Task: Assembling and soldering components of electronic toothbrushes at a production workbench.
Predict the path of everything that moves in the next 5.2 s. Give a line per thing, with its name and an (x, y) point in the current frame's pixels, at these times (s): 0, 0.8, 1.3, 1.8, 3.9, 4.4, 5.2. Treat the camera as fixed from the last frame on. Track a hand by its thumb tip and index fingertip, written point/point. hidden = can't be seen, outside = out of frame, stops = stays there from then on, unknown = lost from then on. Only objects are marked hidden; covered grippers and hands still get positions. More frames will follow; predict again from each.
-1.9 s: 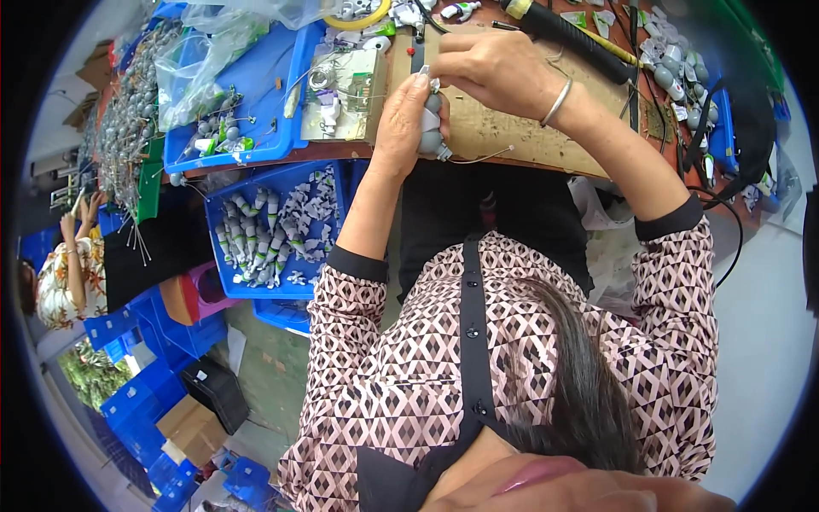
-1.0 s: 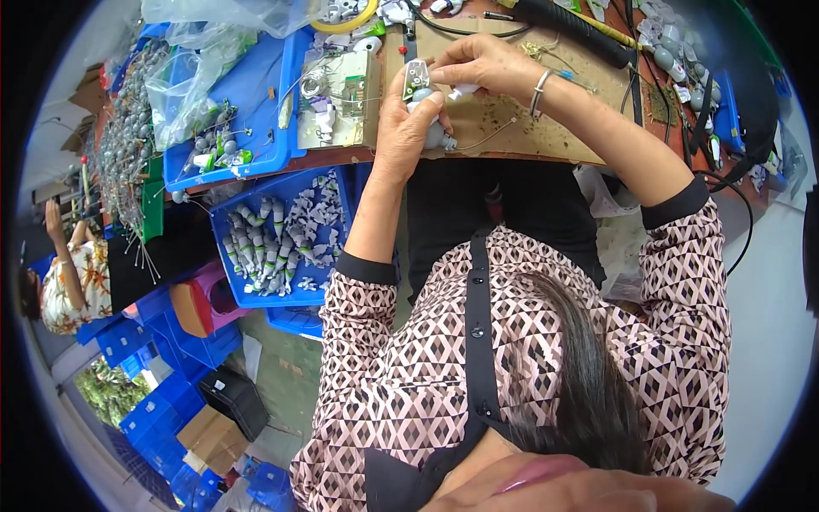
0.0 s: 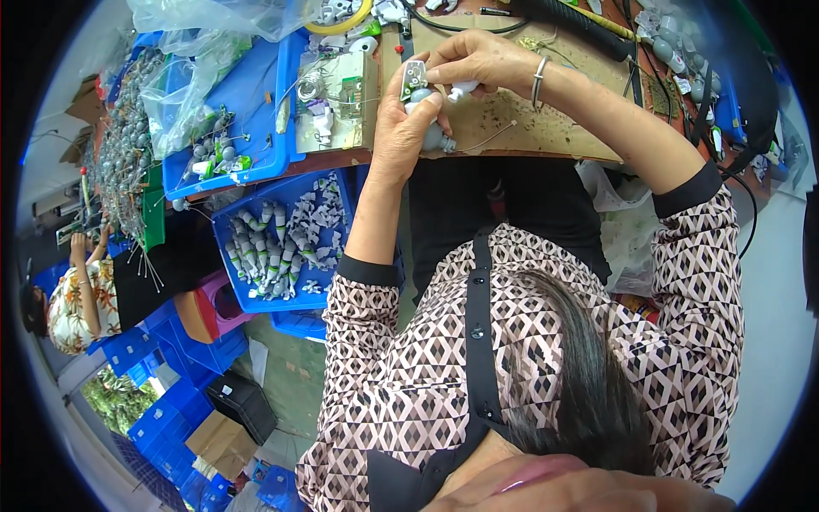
white, green and grey plastic device with wire: (421, 97) (420, 99) (422, 100) (420, 99) (419, 98) (433, 97) (409, 62)
left hand: (440, 97)/(429, 61) (440, 99)/(429, 61) (442, 99)/(435, 62) (428, 88)/(431, 63) (424, 88)/(434, 88) (435, 93)/(446, 90) (419, 63)/(408, 36)
right hand: (422, 80)/(437, 89) (418, 78)/(426, 81) (417, 78)/(426, 80) (420, 76)/(434, 89) (423, 74)/(415, 66) (435, 70)/(420, 51) (437, 103)/(437, 67)

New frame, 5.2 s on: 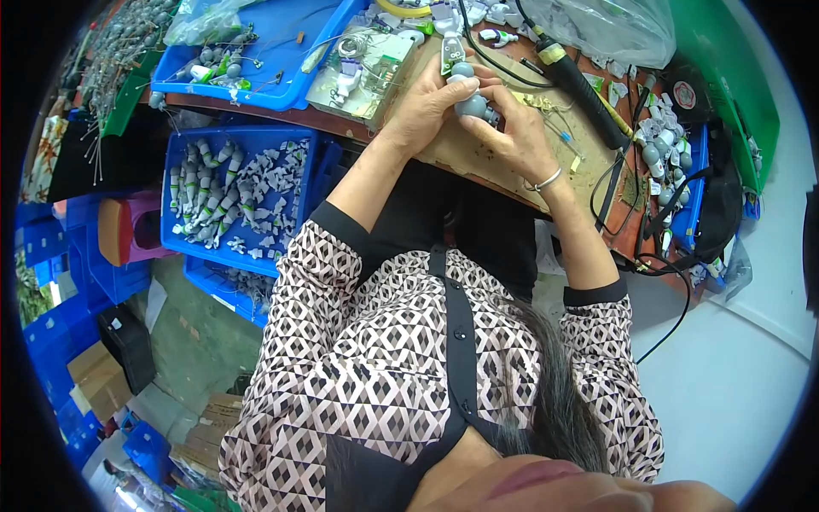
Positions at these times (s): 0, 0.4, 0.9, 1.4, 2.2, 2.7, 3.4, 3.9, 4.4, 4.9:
white, green and grey plastic device with wire: (461, 74) (472, 101) (464, 94) (466, 104) (496, 117) (506, 121) (481, 124) (469, 143) (464, 148) (462, 127)
white plastic cover shell: hidden hidden (522, 84) (523, 139) (516, 122) (510, 110) (493, 121) (474, 143) (468, 148) (466, 125)
left hand: (473, 81)/(471, 53) (482, 123)/(489, 91) (476, 112)/(481, 81) (476, 120)/(485, 93) (498, 140)/(498, 90) (501, 144)/(508, 80) (482, 133)/(503, 106) (482, 151)/(471, 133) (477, 158)/(464, 144) (472, 137)/(455, 125)
right hand: (465, 120)/(478, 91) (460, 28)/(454, 12) (516, 89)/(522, 85) (526, 147)/(532, 137) (512, 113)/(508, 106) (508, 112)/(500, 102) (513, 124)/(515, 118) (492, 159)/(494, 149) (489, 162)/(493, 137) (489, 132)/(485, 111)

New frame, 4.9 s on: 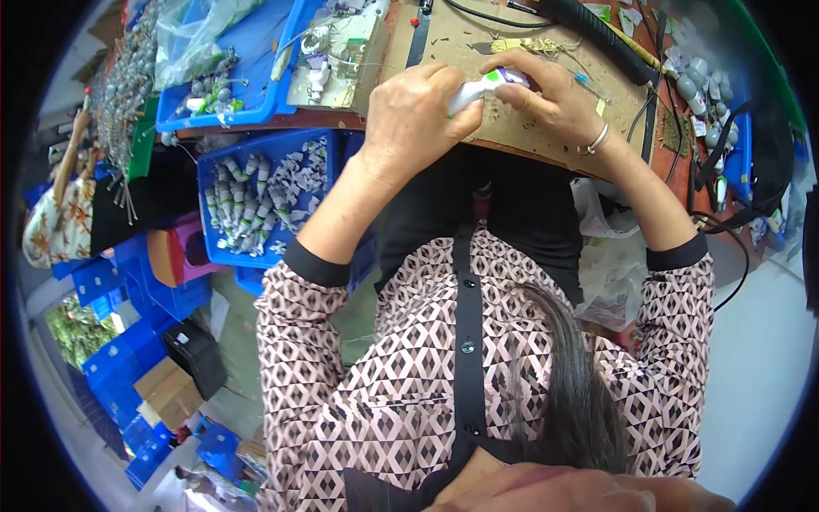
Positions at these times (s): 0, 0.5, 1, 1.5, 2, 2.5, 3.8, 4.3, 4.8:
white, green and grey plastic device with wire: (463, 96) (457, 99) (444, 110) (437, 109) (453, 92) (454, 78) (453, 98) (455, 96) (486, 85)
left hand: (476, 105)/(453, 96) (470, 100)/(448, 96) (426, 64)/(469, 105) (418, 66)/(470, 92) (443, 64)/(480, 78) (470, 87)/(459, 64) (474, 106)/(454, 85) (478, 113)/(455, 74) (510, 110)/(454, 39)
right hand: (496, 95)/(488, 71) (486, 82)/(475, 64) (426, 19)/(446, 58) (421, 22)/(448, 59) (477, 44)/(478, 46) (499, 81)/(489, 59) (479, 60)/(459, 53) (465, 55)/(445, 47) (508, 62)/(475, 49)

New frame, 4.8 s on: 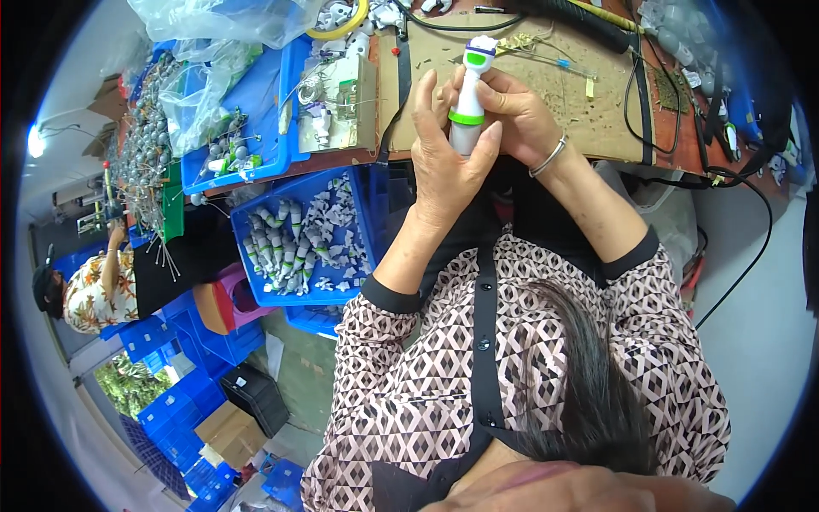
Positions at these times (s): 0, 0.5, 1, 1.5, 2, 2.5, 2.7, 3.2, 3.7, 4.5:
white, green and grey plastic device with wire: (468, 109) (477, 112) (450, 111) (432, 131) (416, 124) (408, 131) (408, 130) (451, 114) stops
black electric screwdriver: (578, 19) (578, 19) (578, 19) (538, 6) (522, 18) (380, 55) (366, 58) (414, 14) (395, 13) (379, 23)
left hand: (496, 126)/(429, 74) (505, 133)/(445, 76) (471, 114)/(429, 80) (402, 99)/(443, 108) (388, 96)/(426, 104) (382, 103)/(419, 108) (381, 104)/(417, 107) (463, 109)/(462, 91) (466, 107)/(467, 89) (464, 104)/(469, 92)
right hand: (482, 82)/(450, 77) (493, 83)/(463, 78) (469, 88)/(448, 83) (532, 15)/outside outside outside outside unknown

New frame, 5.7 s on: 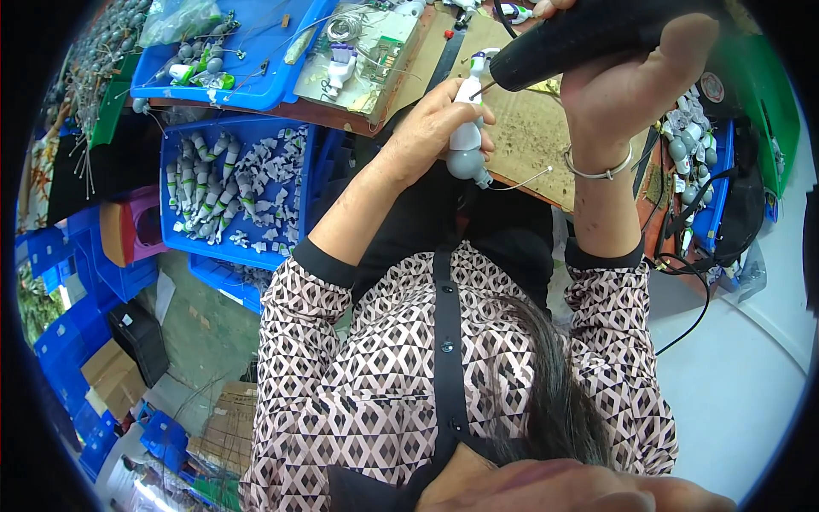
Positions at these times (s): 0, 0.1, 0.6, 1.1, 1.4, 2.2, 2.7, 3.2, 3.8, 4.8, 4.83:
white, green and grey plastic device with wire: (467, 115) (468, 115) (469, 123) (467, 130) (472, 120) (469, 110) (422, 73) (433, 76) (472, 114) (481, 74) (481, 73)
black electric screwdriver: (582, 32) (583, 32) (584, 48) (612, 52) (573, 32) (602, 81) stops
left hand: (478, 108)/(484, 97) (477, 106)/(484, 98) (490, 122)/(491, 108) (493, 127)/(495, 116) (490, 121)/(495, 102) (494, 129)/(486, 90) (460, 85)/(440, 64) (475, 100)/(446, 62) (477, 128)/(460, 112) (511, 84)/(484, 46) (511, 85)/(485, 47)
right hand: (724, 21)/outside (724, 23)/outside (712, 61)/outside (703, 80)/outside (713, 17)/outside (529, 63)/(522, 50) (495, 94)/(498, 135) (470, 103)/(465, 104) (499, 125)/(504, 104) (495, 106)/(479, 86) (494, 108)/(480, 88)

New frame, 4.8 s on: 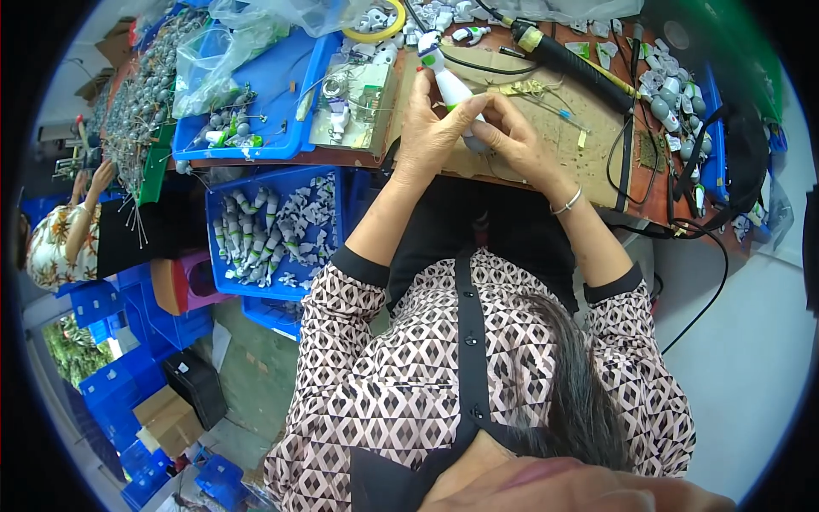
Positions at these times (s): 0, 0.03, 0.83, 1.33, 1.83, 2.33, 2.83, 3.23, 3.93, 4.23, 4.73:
white, green and grey plastic device with wire: (456, 96) (456, 95) (590, 72) (650, 93) (653, 105) (635, 102) (621, 105) (602, 107) (526, 92) stops
left hand: (479, 97)/(453, 71) (480, 98)/(454, 72) (514, 91)/(506, 56) (512, 120)/(514, 98) (513, 120)/(515, 99) (513, 121)/(517, 102) (514, 120)/(519, 104) (518, 119)/(523, 105) (520, 105)/(515, 90) stops
right hand: (474, 121)/(462, 107) (474, 123)/(463, 109) (589, 95)/(581, 87) (649, 115)/(636, 101) (658, 121)/(633, 103) (645, 120)/(614, 106) (629, 120)/(604, 110) (613, 122)/(585, 113) (530, 121)/(541, 97) (516, 126)/(537, 94) (503, 130)/(533, 98)

